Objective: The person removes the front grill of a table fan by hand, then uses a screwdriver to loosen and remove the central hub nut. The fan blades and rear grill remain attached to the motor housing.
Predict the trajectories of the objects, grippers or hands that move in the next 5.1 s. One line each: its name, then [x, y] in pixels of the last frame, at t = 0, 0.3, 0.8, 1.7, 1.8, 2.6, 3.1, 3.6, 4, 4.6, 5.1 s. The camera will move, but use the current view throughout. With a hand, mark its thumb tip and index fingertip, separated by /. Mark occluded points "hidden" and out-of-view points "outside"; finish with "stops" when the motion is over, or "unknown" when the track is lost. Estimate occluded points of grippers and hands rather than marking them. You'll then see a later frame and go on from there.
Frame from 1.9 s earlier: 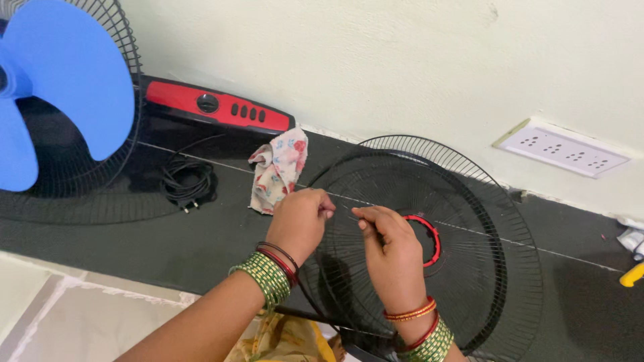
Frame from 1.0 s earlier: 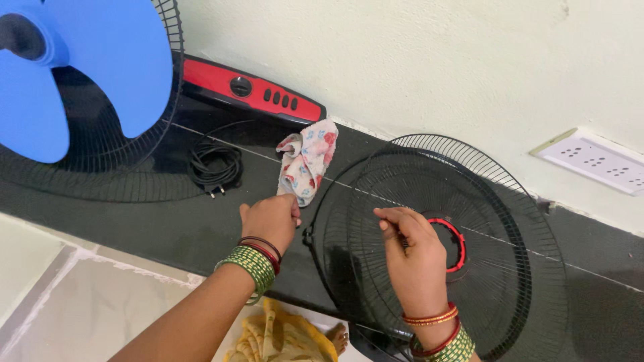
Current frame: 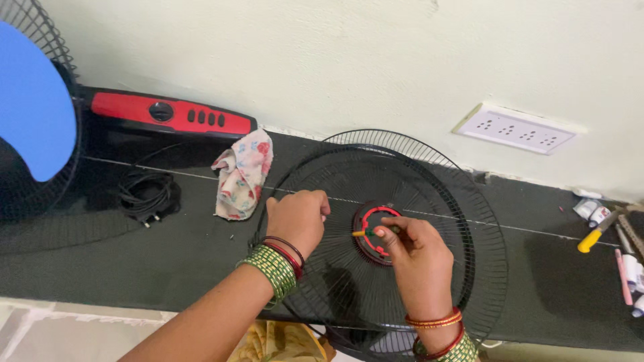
green and yellow screwdriver: [370, 232] [395, 231] [404, 229] [411, 219] [411, 219] [410, 218] [409, 218] [403, 220] [401, 219] [398, 216] [396, 213]
black wire fan grill with red center ring: [383, 232] [383, 232] [375, 226] [365, 212] stops
left hand: [318, 213]/[324, 215] [339, 223]/[342, 224] [370, 254]/[369, 204] [369, 245]/[366, 186] [369, 243]/[366, 186] [369, 243]/[367, 184] [369, 242]/[369, 184] [370, 244]/[370, 187] [366, 247]/[370, 189] [365, 246]/[371, 188] [368, 242]/[372, 185]
right hand: [380, 229]/[388, 223] [397, 233]/[405, 228] [418, 237]/[412, 224] [414, 223]/[415, 218] [414, 223]/[415, 216] [412, 219]/[415, 215] [410, 220]/[414, 218] [406, 218]/[413, 221] [411, 220]/[404, 217] [396, 211]/[391, 196] [403, 219]/[392, 207]

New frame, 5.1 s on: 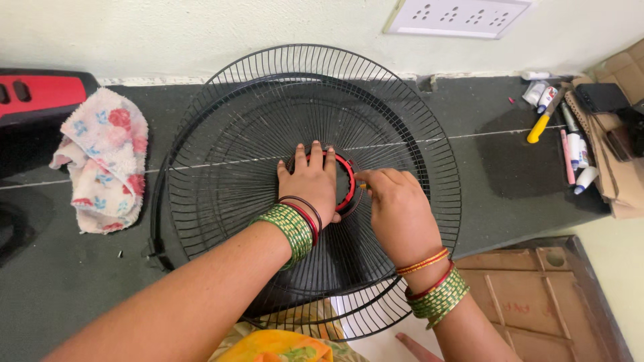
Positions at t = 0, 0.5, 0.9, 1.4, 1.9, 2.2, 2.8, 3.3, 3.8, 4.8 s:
black wire fan grill with red center ring: [325, 182] [322, 182] [321, 184] [320, 185] [317, 188] stops
left hand: [335, 221]/[328, 147] [334, 220]/[325, 147] [332, 220]/[326, 147] [331, 223]/[323, 149] [327, 225]/[321, 153] [325, 226]/[321, 153] [323, 232]/[320, 155] stops
right hand: [375, 192]/[359, 179] [378, 174]/[383, 172] [371, 184]/[359, 153] [373, 185]/[366, 165] [380, 175]/[367, 150] [383, 183]/[372, 160] [370, 181]/[367, 154] [367, 182]/[367, 157] [363, 176]/[359, 156] [373, 178]/[371, 153]

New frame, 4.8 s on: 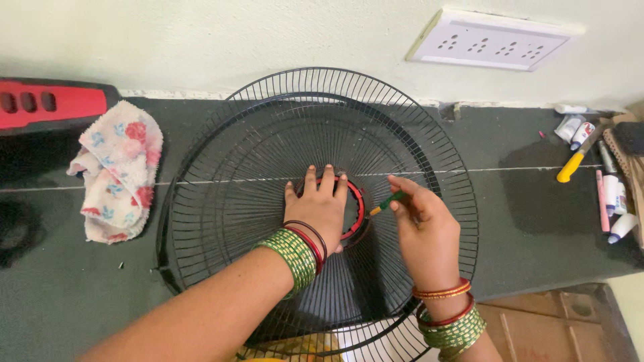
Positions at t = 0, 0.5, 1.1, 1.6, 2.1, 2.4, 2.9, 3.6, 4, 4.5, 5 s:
green and yellow screwdriver: [384, 205] [397, 209] [397, 208] [397, 206] [391, 206] [391, 209] [390, 209] [393, 223] [390, 237] [393, 241] [378, 233]
black wire fan grill with red center ring: [333, 208] [333, 209] [326, 202] [323, 198] [321, 200] [320, 202] [319, 200] [323, 207] [337, 210] [342, 207] [332, 206]
left hand: [335, 250]/[342, 173] [337, 249]/[342, 175] [356, 206]/[362, 197] [357, 204]/[360, 207] [369, 212]/[363, 209] [372, 214]/[365, 204] [364, 209]/[355, 208] [360, 206]/[359, 208] [338, 211]/[341, 216] [311, 204]/[319, 209] [316, 195]/[319, 198]
right hand: [393, 205]/[394, 179] [406, 204]/[410, 178] [407, 204]/[409, 180] [406, 202]/[408, 177] [398, 204]/[398, 180] [398, 206]/[399, 182] [398, 205]/[400, 182] [392, 212]/[393, 177] [390, 224]/[396, 189] [391, 224]/[400, 188] [376, 217]/[383, 183]

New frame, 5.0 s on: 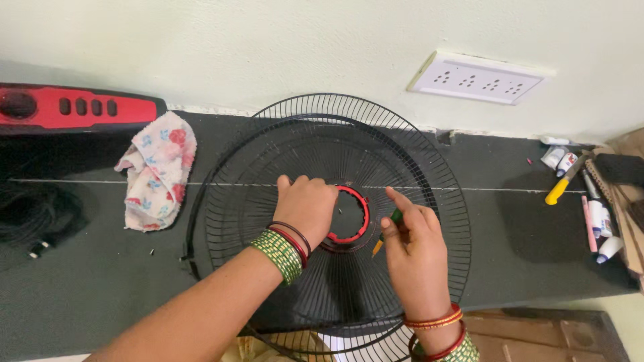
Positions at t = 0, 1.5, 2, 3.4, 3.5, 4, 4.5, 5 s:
green and yellow screwdriver: [385, 234] [374, 226] [380, 242] [275, 239] [282, 232] [287, 213] [301, 223] [356, 242]
black wire fan grill with red center ring: [340, 214] [328, 210] [342, 226] [336, 217] stops
left hand: [327, 203]/[329, 206] [330, 218]/[324, 212] [354, 221]/[351, 218] [147, 212]/[146, 211] [142, 213]/[142, 211] [150, 227]/[153, 231] [152, 222]/[159, 229] [226, 216]/[210, 219]
right hand: [383, 220]/[389, 190] [372, 214]/[376, 186] [378, 228]/[382, 195] [271, 228]/[268, 193] [278, 220]/[280, 187] [282, 202]/[283, 173] [296, 209]/[298, 180] [352, 230]/[358, 197]

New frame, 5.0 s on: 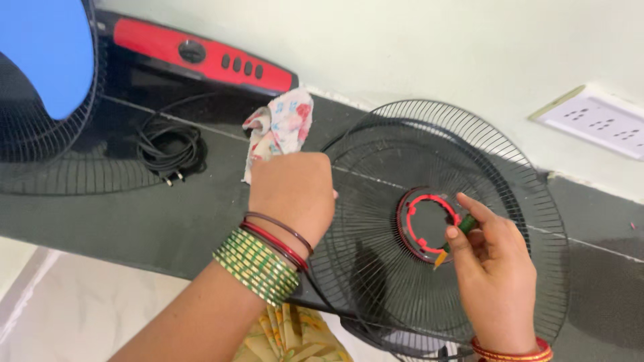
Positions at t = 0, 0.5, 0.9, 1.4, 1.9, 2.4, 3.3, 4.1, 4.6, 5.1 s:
green and yellow screwdriver: [451, 243] [499, 260] [503, 257] [481, 208] [462, 195] [450, 186] [446, 182] [430, 173] stops
black wire fan grill with red center ring: [433, 223] [433, 223] [433, 223] [433, 223] [410, 196] [404, 202] [402, 203] [397, 203] stops
left hand: [332, 189]/[317, 188] [404, 223]/[377, 213] [420, 233]/[393, 221] [404, 227]/[396, 195] [400, 227]/[398, 153] [394, 233]/[392, 160] [390, 234]/[390, 161] [387, 199]/[389, 159] [384, 206]/[387, 162] [384, 207]/[387, 165]
right hand: [449, 231]/[463, 201] [506, 253]/[518, 230] [508, 246]/[519, 243] [501, 212]/[493, 201] [462, 198]/[471, 195] [448, 191]/[450, 181] [443, 186]/[446, 181] [441, 166]/[441, 169] [428, 173]/[434, 172] [436, 178]/[430, 171]

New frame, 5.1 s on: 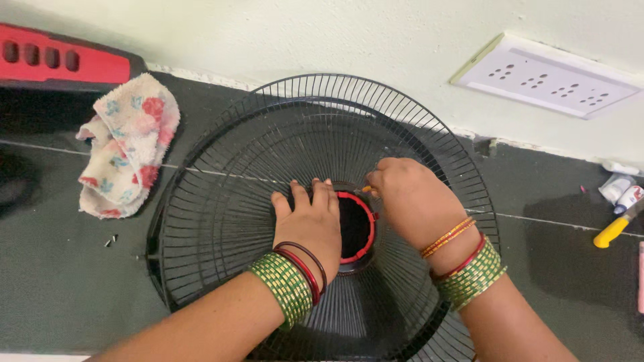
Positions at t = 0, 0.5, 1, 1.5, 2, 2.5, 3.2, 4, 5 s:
left hand: [326, 232]/[325, 182] [326, 246]/[323, 189] [326, 240]/[325, 186] [324, 247]/[325, 187] [327, 238]/[328, 187] [327, 245]/[328, 188] [329, 235]/[328, 185] [325, 228]/[324, 180] [327, 258]/[322, 181]
right hand: [379, 194]/[372, 186] [368, 200]/[371, 199] [383, 190]/[391, 196] [382, 194]/[384, 191] [371, 201]/[376, 193] [368, 193]/[381, 195] [377, 208]/[382, 206] [376, 206]/[371, 200] [381, 203]/[382, 192]

